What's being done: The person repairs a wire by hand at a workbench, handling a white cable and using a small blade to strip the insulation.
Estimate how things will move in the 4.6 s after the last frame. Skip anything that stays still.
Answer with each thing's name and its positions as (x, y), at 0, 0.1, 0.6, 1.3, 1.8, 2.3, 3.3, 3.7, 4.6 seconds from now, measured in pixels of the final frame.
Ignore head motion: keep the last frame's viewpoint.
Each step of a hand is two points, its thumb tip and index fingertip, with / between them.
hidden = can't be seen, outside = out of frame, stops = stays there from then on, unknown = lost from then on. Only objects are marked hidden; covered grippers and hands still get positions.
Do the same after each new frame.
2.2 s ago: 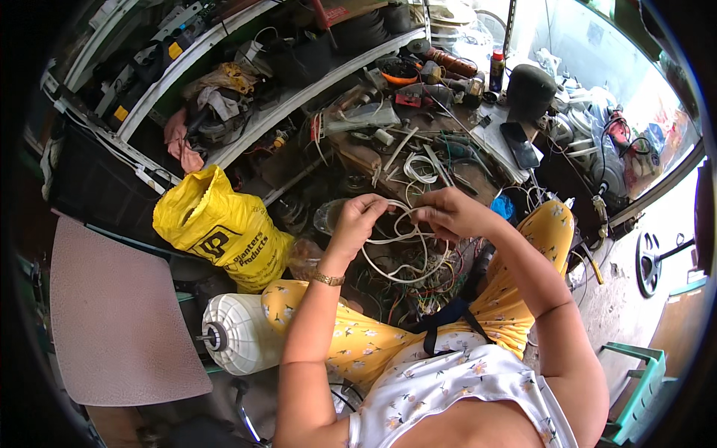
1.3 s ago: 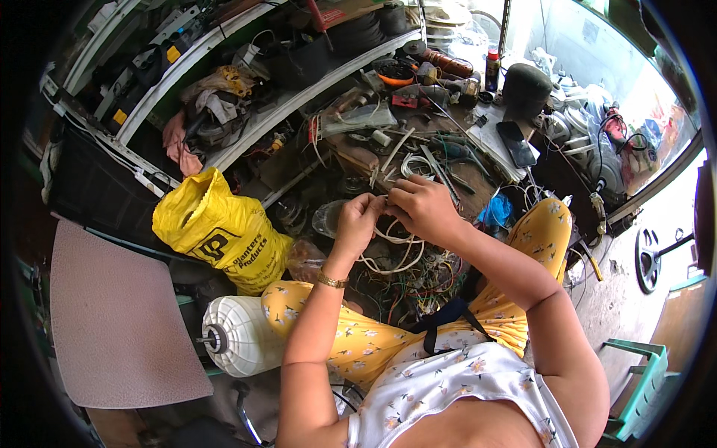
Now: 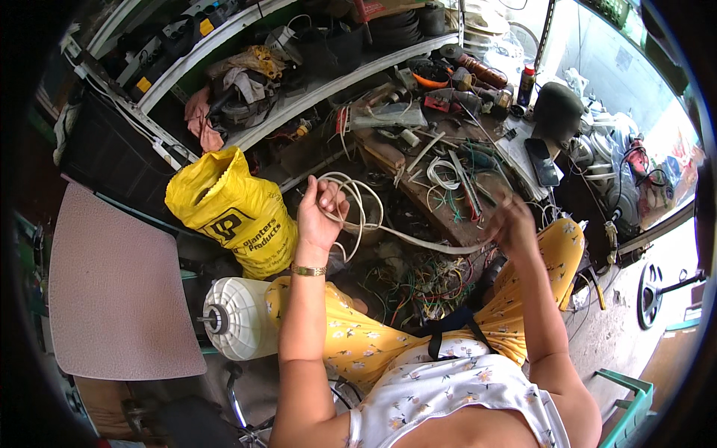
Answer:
long white cable: (375, 226) (372, 221) (381, 213) (406, 213) (409, 214) (399, 251) (405, 260) (419, 243) (405, 223)
left hand: (310, 176)/(320, 192) (313, 172)/(333, 168) (355, 190)/(372, 174) (378, 210)/(384, 179) (388, 216)/(394, 198) (380, 241)/(389, 231) (392, 241)/(396, 219) (389, 234)/(390, 236) (340, 202)/(345, 220)
right hand: (504, 198)/(495, 186) (474, 219)/(472, 205) (412, 231)/(407, 216) (428, 194)/(417, 189) (432, 200)/(424, 204) (474, 185)/(479, 186) (422, 247)/(418, 242) (443, 215)/(447, 230) (490, 189)/(475, 201)

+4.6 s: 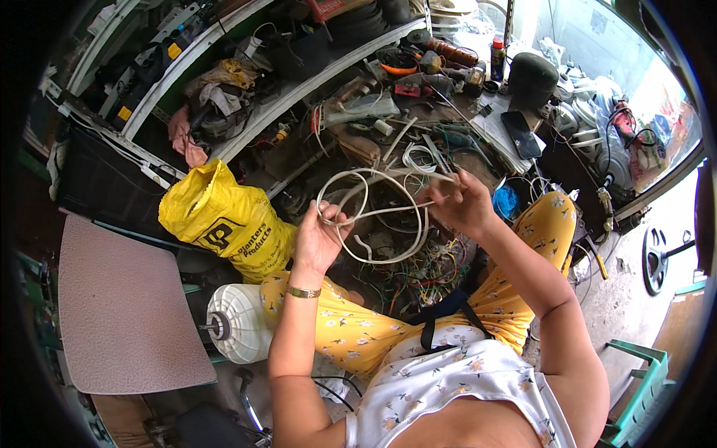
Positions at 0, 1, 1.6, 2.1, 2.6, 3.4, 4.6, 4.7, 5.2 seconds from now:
long white cable: (375, 212) (359, 204) (373, 233) (386, 230) (394, 248) (389, 235) (333, 276) (327, 255) (359, 290)
left hand: (313, 199)/(320, 216) (312, 191)/(325, 209) (345, 197)/(358, 207) (266, 199)/(268, 205) (268, 208)/(286, 197) (380, 235)/(380, 241) (212, 292)/(216, 288) (219, 295)/(220, 291) (236, 289)/(248, 289)
right hand: (457, 168)/(443, 182) (422, 296)/(403, 255) (381, 206)/(385, 208) (441, 198)/(445, 216) (419, 208)/(410, 217) (405, 239)/(409, 241) (455, 183)/(442, 197) (482, 155)/(467, 168) (431, 191)/(419, 211)

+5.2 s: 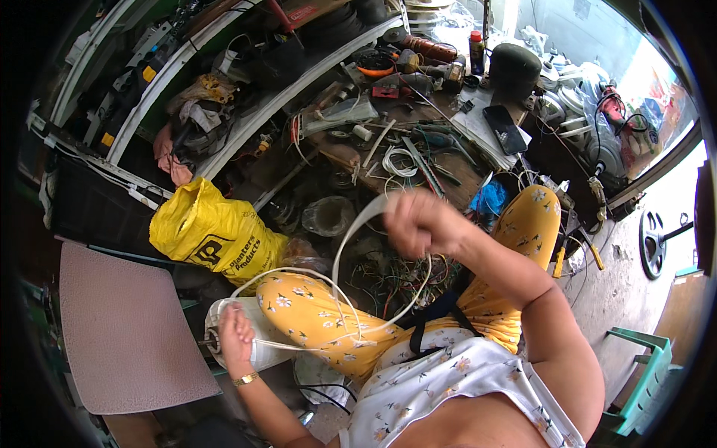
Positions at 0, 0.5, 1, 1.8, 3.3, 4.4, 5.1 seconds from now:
long white cable: (342, 302) (370, 311) (394, 320) (389, 255) (398, 274) (393, 226) (399, 228)
left hand: (227, 307)/(238, 305) (238, 340)/(221, 332) (206, 322)/(203, 314) (341, 247)/(336, 248) (397, 246)/(403, 238) (394, 237)/(394, 217) (397, 232)/(400, 222)
right hand: (402, 203)/(391, 224) (388, 211)/(380, 231) (496, 157)/(484, 166) (441, 260)/(436, 266) (388, 195)/(393, 213) (402, 173)/(399, 169) (409, 186)/(400, 192)

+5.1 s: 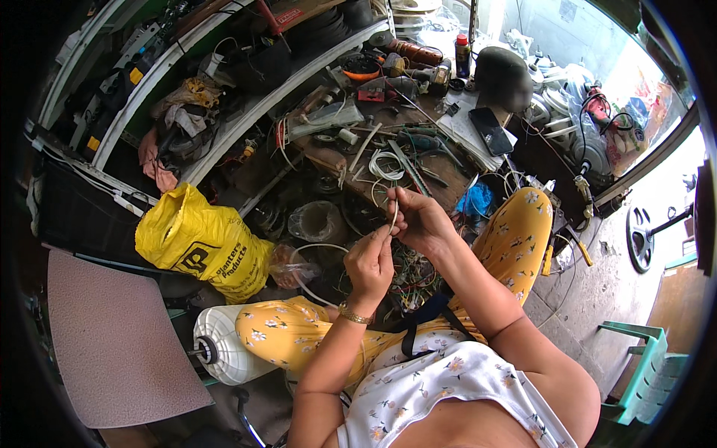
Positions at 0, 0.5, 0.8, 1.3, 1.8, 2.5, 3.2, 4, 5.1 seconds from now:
long white cable: (390, 231) (365, 236) (368, 236) (363, 227) (357, 227) (328, 213) (333, 194) (355, 196) (274, 182)
red-handled utility knife: (409, 170) (409, 170) (409, 170) (409, 170) (408, 170) (407, 170) (385, 166) (373, 99) (366, 144)
left hand: (388, 234)/(391, 225) (372, 236)/(375, 228) (373, 239)/(374, 228) (361, 239)/(361, 228) (357, 232)/(360, 223) (329, 220)/(333, 219) (332, 199)/(337, 196) (351, 219)/(356, 217) (269, 227)/(278, 238)
right hand: (399, 188)/(390, 195) (380, 222)/(377, 219) (374, 219)/(378, 222) (366, 212)/(367, 214) (386, 151)/(386, 152) (410, 165)/(418, 158) (386, 171)/(387, 156) (353, 135)/(348, 132) (346, 168)/(343, 176)

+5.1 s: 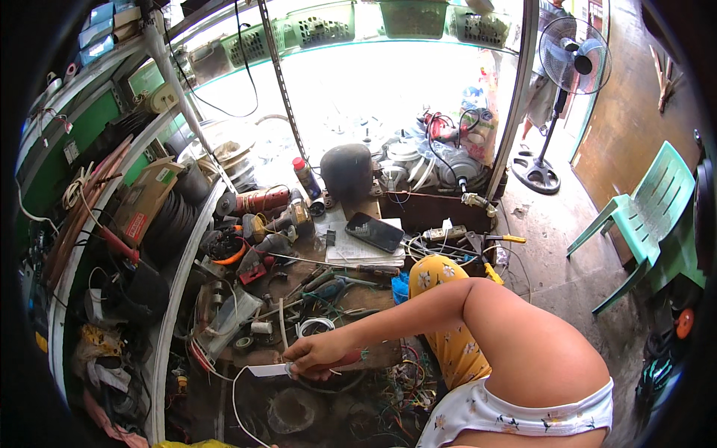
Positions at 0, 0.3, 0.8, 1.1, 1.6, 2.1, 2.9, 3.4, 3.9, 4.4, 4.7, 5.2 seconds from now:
long white cable: (236, 412) (235, 406) (249, 405) (243, 395) (263, 419) (294, 383) (300, 372) (303, 387) (291, 376) (293, 377) (300, 377) (304, 384)
red-handled utility knife: (308, 364) (308, 383) (301, 388) (306, 380) (306, 389) (312, 391) (316, 379) (306, 339) (318, 377) (319, 377) (319, 378) (318, 368)
left hand: outside (269, 444)/(282, 447) (264, 418)/(276, 426) (265, 419)/(280, 428) (273, 427)/(283, 430) (304, 404)/(307, 401) (308, 394)/(308, 390) (311, 398)/(315, 397) (301, 393)/(305, 389) stops
right hand: (291, 370)/(293, 376) (291, 388)/(296, 391) (282, 389)/(280, 393) (286, 385)/(285, 387) (293, 395)/(283, 393) (305, 396)/(295, 394) (311, 384)/(302, 384) (301, 343)/(302, 347) (316, 382)/(315, 380) (315, 381)/(318, 381) (317, 381)/(318, 380) (312, 375)/(308, 373)

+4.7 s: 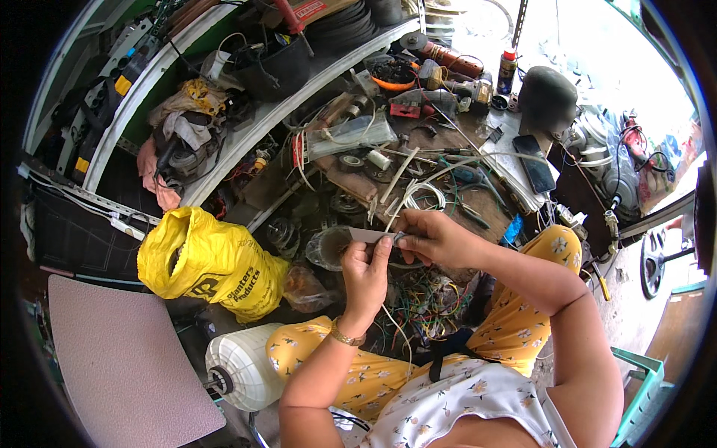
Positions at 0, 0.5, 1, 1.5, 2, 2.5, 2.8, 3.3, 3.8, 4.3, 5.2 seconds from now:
long white cable: (389, 226) (387, 235) (400, 227) (401, 229) (398, 249) (400, 259) (399, 264) (398, 314) (351, 291) (374, 254) (379, 259)
red-handled utility knife: (403, 241) (412, 231) (407, 241) (412, 240) (412, 241) (419, 227) (430, 209) (483, 145) (423, 211) (406, 228) (396, 246)
left hand: (385, 240)/(388, 241) (380, 240)/(387, 240) (391, 244)/(395, 239) (395, 250)/(398, 246) (395, 257)/(397, 255) (395, 271)/(398, 270) (394, 286)/(396, 284) (386, 326)/(388, 329) (345, 310)/(351, 310) (373, 263)/(368, 249) (376, 270)/(386, 274)
right hand: (401, 242)/(401, 241) (403, 234)/(400, 229) (398, 238)/(390, 234) (403, 237)/(400, 238) (404, 233)/(401, 238) (409, 217)/(409, 221) (418, 193)/(417, 199) (470, 124)/(463, 131) (408, 202)/(395, 184) (400, 227)/(403, 225) (386, 246)/(384, 245)

